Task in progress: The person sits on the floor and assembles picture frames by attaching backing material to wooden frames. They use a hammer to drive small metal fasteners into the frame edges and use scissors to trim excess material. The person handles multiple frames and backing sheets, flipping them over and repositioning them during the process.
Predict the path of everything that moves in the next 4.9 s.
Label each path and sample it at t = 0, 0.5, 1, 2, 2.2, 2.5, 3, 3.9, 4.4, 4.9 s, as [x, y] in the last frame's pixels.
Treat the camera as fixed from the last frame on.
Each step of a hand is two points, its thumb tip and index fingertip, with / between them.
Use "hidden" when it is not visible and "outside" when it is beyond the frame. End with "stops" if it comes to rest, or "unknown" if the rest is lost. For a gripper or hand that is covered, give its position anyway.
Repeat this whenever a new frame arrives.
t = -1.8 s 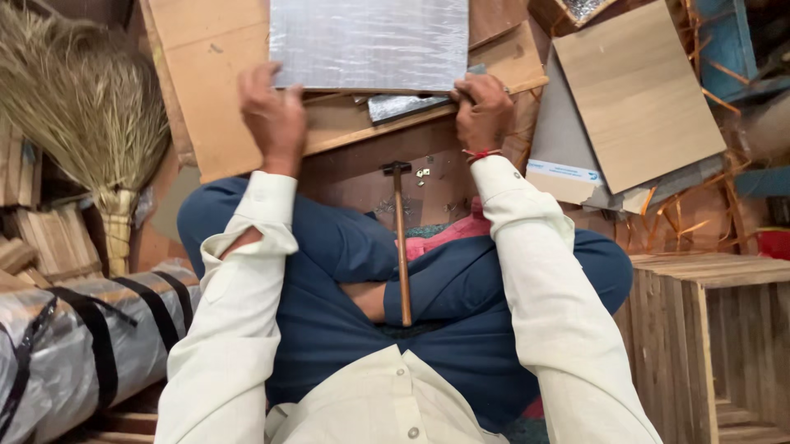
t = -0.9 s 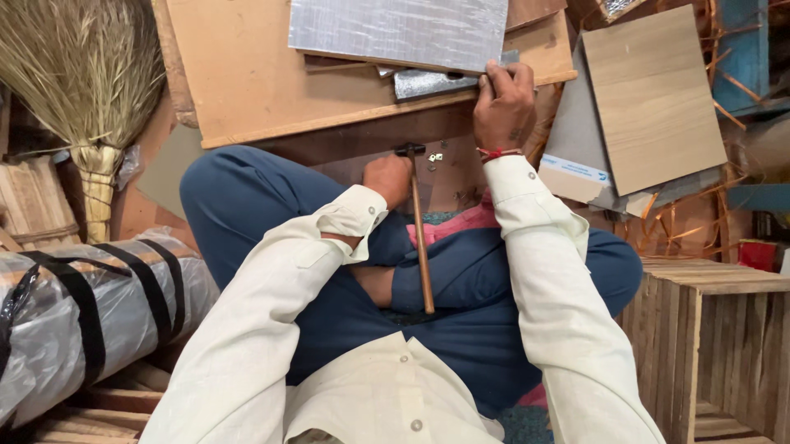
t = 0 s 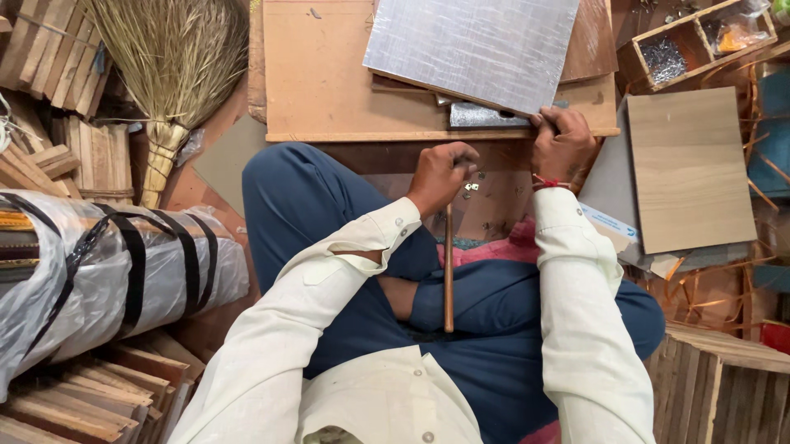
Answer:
wooden-handled hammer: [448, 247] [448, 247] [447, 236] [554, 151] [550, 159] [560, 158] [535, 158] [540, 160] [537, 166] [541, 172]
silver-grey laminated board: [472, 39] [459, 53] [460, 59] [458, 63] [459, 60] [459, 62] [460, 69] [464, 66] [464, 64] [477, 84]
small metal punch: [462, 159] [530, 90] [534, 107] [534, 108] [536, 106] [535, 105] hidden hidden hidden hidden
left hand: [468, 163]/[477, 153] [525, 93]/[529, 96] [527, 106]/[534, 107] [530, 107]/[535, 110] [527, 104]/[534, 108] [530, 98]/[534, 100] [524, 95]/[527, 91] [530, 96]/[531, 91] [523, 95]/[530, 95] [396, 72]/[387, 64]
right hand: [539, 117]/[545, 111] [545, 121]/[546, 112] [432, 247]/[455, 223] [535, 221]/[544, 204] [528, 230]/[536, 215] [534, 225]/[529, 218] [520, 225]/[522, 213] [527, 222]/[520, 218] [527, 216]/[519, 222] [531, 216]/[523, 223]

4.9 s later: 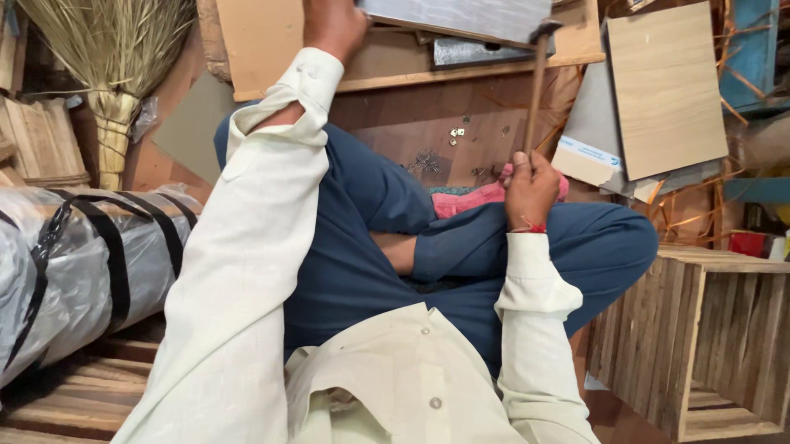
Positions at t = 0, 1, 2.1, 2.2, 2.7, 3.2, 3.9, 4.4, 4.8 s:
wooden-handled hammer: [535, 101] [518, 102] [516, 99] [517, 99] [518, 99] [504, 103] [513, 95] [493, 103] [520, 84]
silver-grey laminated board: [454, 15] [491, 15] [491, 15] [491, 15] [491, 15] [486, 7] [480, 7] stops
small metal punch: hidden hidden hidden hidden [473, 42] [476, 34] [463, 23] hidden hidden
left hand: [366, 7]/outside [433, 134]/[434, 134] [460, 26]/[467, 29] [461, 31]/[467, 32] [469, 38]/[474, 37] [466, 40]/[475, 39] [455, 27]/[460, 26] [458, 25]/[462, 27] [462, 22]/[464, 23]
right hand: [520, 152]/[513, 160] [507, 152]/[497, 157] [503, 152]/[494, 151] [504, 153]/[494, 153] [504, 162]/[503, 157] [504, 172]/[509, 161] [503, 172]/[509, 159] [500, 172]/[511, 156] [507, 174]/[517, 158]

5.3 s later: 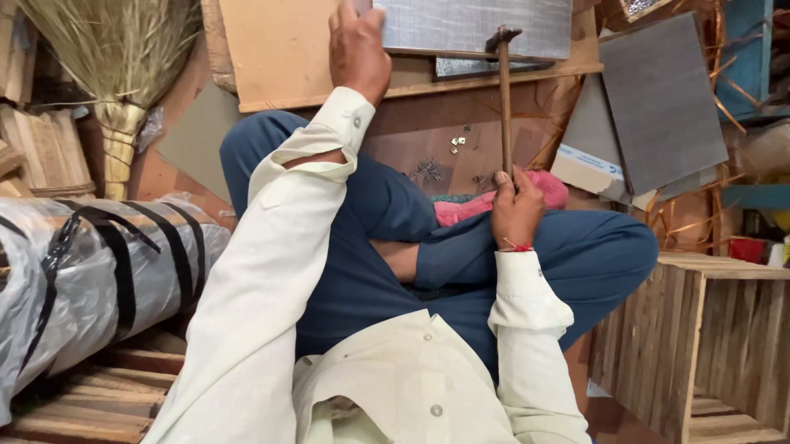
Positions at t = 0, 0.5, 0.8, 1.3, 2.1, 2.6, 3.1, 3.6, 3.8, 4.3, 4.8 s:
wooden-handled hammer: [505, 109] [502, 112] [501, 113] [497, 113] [496, 105] [497, 105] [481, 110] [481, 107] [483, 111] [472, 110] [500, 101]
silver-grey laminated board: [472, 20] [484, 55] [493, 46] [511, 26] stops
small metal punch: hidden hidden hidden hidden [437, 47] [440, 46] [437, 49] [440, 45] [432, 39] [419, 36] [420, 36]
left hand: [380, 46]/[387, 34] [434, 56]/[428, 49] [439, 137]/[442, 132] [447, 143]/[444, 139] [432, 54]/[445, 56] [433, 43]/[439, 43] [442, 52]/[443, 46] [446, 52]/[443, 46] [440, 48]/[436, 42] [432, 45]/[426, 39] [434, 42]/[428, 36]
right hand: [503, 173]/[502, 170] [500, 172]/[502, 164] [497, 172]/[496, 170] [493, 171]/[491, 174] [493, 167]/[492, 171] [494, 170]/[494, 171] [490, 180]/[495, 167] [491, 180]/[498, 164] [487, 177]/[487, 171] [485, 178]/[491, 163] [500, 178]/[509, 161]

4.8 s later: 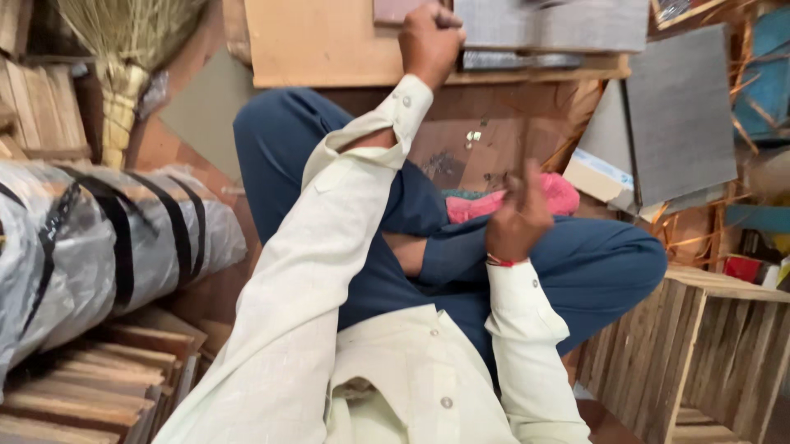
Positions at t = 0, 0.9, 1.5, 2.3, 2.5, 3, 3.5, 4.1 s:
wooden-handled hammer: [527, 99] [443, 205] stops
silver-grey laminated board: [552, 21] outside [531, 19] outside outside outside outside hidden
left hand: [462, 29]/[456, 22] [516, 66]/[509, 49] outside outside outside outside outside [445, 140]/[449, 138]
right hand: [518, 178]/[529, 162] [544, 69]/[523, 62] [596, 114]/[582, 88] [576, 99]/[579, 84] [584, 87]/[589, 65] [565, 63]/[571, 44] [557, 70]/[563, 44] [544, 77]/[558, 61]

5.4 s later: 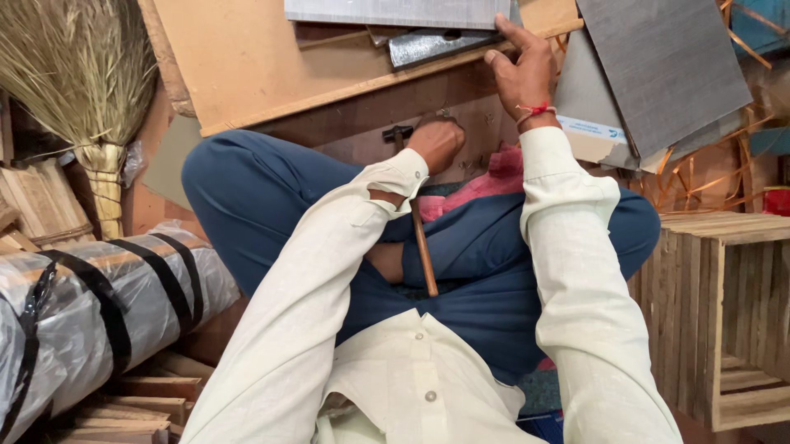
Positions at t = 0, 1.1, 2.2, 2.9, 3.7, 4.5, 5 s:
wooden-handled hammer: [415, 212] [415, 212] [418, 195] [511, 90] [525, 72] [544, 61] [504, 90]
silver-grey laminated board: [397, 10] outside outside outside outside [397, 4] outside
left hand: [448, 146]/[450, 146] [448, 73]/[453, 61] [483, 11]/[486, 11] [485, 12]/[489, 12] outside outside outside
right hand: [491, 55]/[501, 16] [492, 57]/[499, 16] [416, 200]/[426, 171] [497, 163]/[506, 141] [513, 154]/[527, 130] [510, 154]/[520, 137] [502, 146]/[501, 143]

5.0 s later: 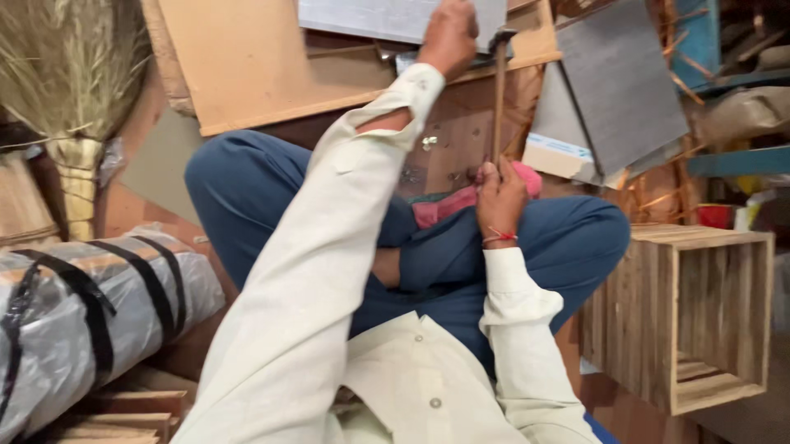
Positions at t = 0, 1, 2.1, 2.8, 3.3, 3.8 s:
wooden-handled hammer: [499, 109] [492, 110] [492, 100] [494, 100] [473, 115] [466, 106]
silver-grey laminated board: [395, 17] hidden [406, 10] [424, 25] [430, 31] [433, 31]
left hand: [465, 22]/[474, 18] [408, 155]/[412, 150] [388, 63]/[383, 66] [316, 33]/[312, 37] [356, 33]/[357, 30] [398, 43]/[406, 42]
right hand: [490, 159]/[488, 158] [479, 159]/[473, 159] [480, 153]/[472, 152] [482, 154]/[475, 151] [468, 158]/[453, 156] [457, 160]/[451, 161]

